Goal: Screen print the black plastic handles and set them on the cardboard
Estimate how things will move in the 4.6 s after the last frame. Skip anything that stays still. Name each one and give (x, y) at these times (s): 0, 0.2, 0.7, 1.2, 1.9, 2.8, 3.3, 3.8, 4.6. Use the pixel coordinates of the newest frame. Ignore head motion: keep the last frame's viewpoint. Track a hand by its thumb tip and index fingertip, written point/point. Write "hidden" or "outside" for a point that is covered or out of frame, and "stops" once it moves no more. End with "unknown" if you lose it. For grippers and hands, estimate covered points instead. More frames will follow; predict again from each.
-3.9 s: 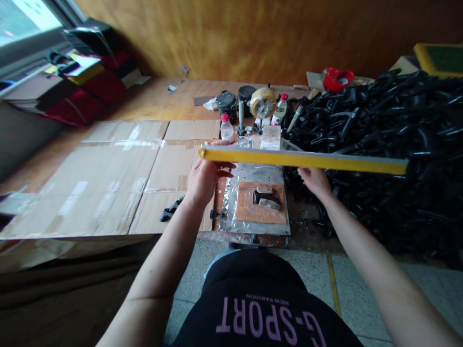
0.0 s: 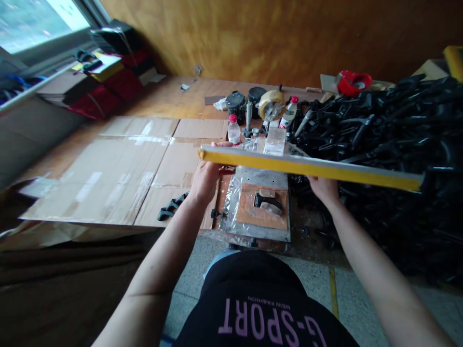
screen printing frame with yellow edge: (297, 162) (300, 147) (287, 146) stops
black plastic handle: (268, 200) (269, 201) (242, 212) (138, 232) (125, 194) (130, 191) (122, 187) (124, 148) (150, 110)
bunch of black plastic handles: (177, 204) (177, 204) (177, 204) (154, 206) (137, 187) (139, 181) (138, 179) (143, 146) (164, 111)
left hand: (216, 145)/(232, 150) (216, 138)/(233, 141) (248, 214)/(258, 215) (160, 226)/(171, 229) (159, 197)/(158, 207) (165, 198)/(157, 205) (178, 199)/(174, 192) (172, 167)/(171, 163) (183, 127)/(179, 123)

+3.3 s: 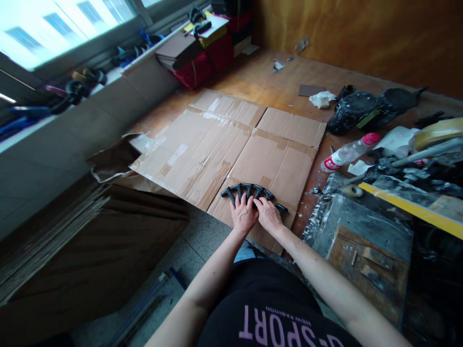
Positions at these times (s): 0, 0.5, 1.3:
black plastic handle: (229, 194) (234, 143) (258, 96)
bunch of black plastic handles: (249, 193) (251, 146) (270, 100)
left hand: (256, 208)/(252, 197) (255, 168)/(254, 161) (273, 121)/(269, 114)
right hand: (261, 208)/(254, 200) (259, 181)/(255, 173) (272, 181)/(270, 174)

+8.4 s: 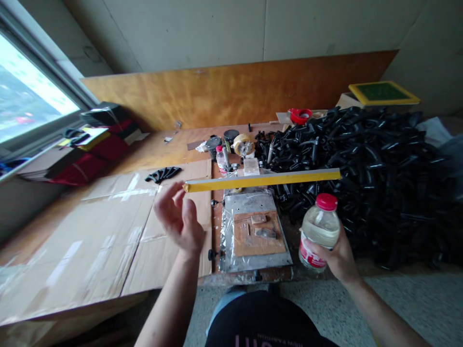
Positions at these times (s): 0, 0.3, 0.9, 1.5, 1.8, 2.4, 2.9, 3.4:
screen printing frame with yellow edge: (259, 178) (257, 201) (256, 225) stops
large clear bottle with red cap: (319, 234) (356, 219) (316, 228) (313, 223) (318, 224) (317, 222) (316, 223) (310, 220)
left hand: (190, 202)/(181, 191) (203, 213)/(216, 216) (223, 266)/(227, 269) stops
right hand: (307, 241)/(317, 219) (343, 223)/(355, 202) (301, 229)/(298, 215) (298, 228)/(299, 217) (302, 229)/(304, 218) (299, 225)/(299, 213) (299, 227)/(301, 215) (295, 224)/(298, 213)

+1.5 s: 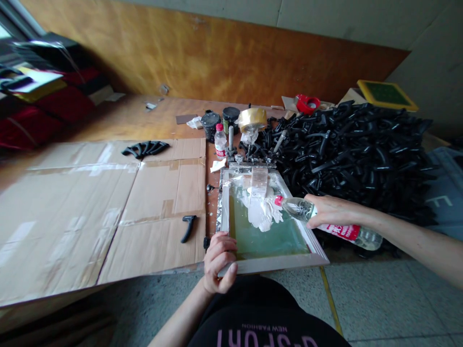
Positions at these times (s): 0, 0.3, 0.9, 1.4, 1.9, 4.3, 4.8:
large clear bottle with red cap: (329, 221) (334, 222) (332, 220) (330, 221) (324, 217) (241, 117) (238, 122)
right hand: (310, 224)/(309, 213) (314, 226)/(314, 214) (311, 221)/(309, 208) (310, 223)/(311, 211) (306, 219)/(308, 208) (246, 123)/(248, 116) (271, 156)/(268, 152)

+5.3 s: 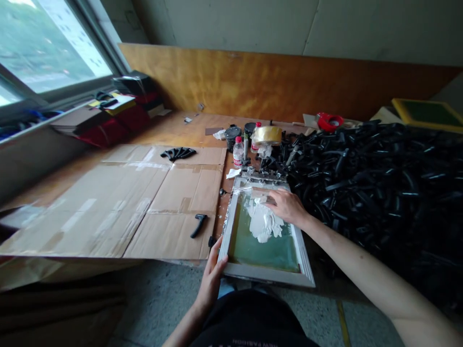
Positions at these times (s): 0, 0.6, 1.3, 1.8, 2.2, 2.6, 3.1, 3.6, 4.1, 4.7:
ink-covered squeegee: (266, 200) (266, 207) (268, 210) (271, 215) (275, 217) (282, 210) (270, 208) (263, 206) stops
right hand: (266, 204)/(270, 202) (264, 209)/(266, 209) (273, 211)/(269, 213) (279, 217)/(273, 221) (284, 220)/(277, 223) (291, 211)/(281, 213) (276, 209)/(269, 211) (269, 208)/(266, 211) (268, 209)/(264, 212) (266, 208)/(262, 210)

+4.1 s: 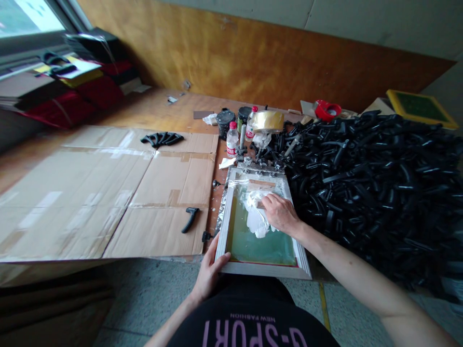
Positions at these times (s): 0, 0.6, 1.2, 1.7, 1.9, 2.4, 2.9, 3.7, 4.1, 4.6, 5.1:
ink-covered squeegee: (261, 203) (260, 201) (259, 205) (279, 202) (270, 200) (262, 204) (260, 200) (270, 200) (269, 203) (259, 217) (261, 205)
right hand: (267, 204)/(263, 206) (265, 202)/(261, 204) (265, 206)/(261, 208) (289, 204)/(280, 205) (279, 202)/(270, 204) (268, 206)/(263, 206) (268, 205)/(263, 206) (274, 202)/(270, 202) (273, 207)/(269, 209) (266, 213)/(261, 216) (269, 208)/(263, 210)

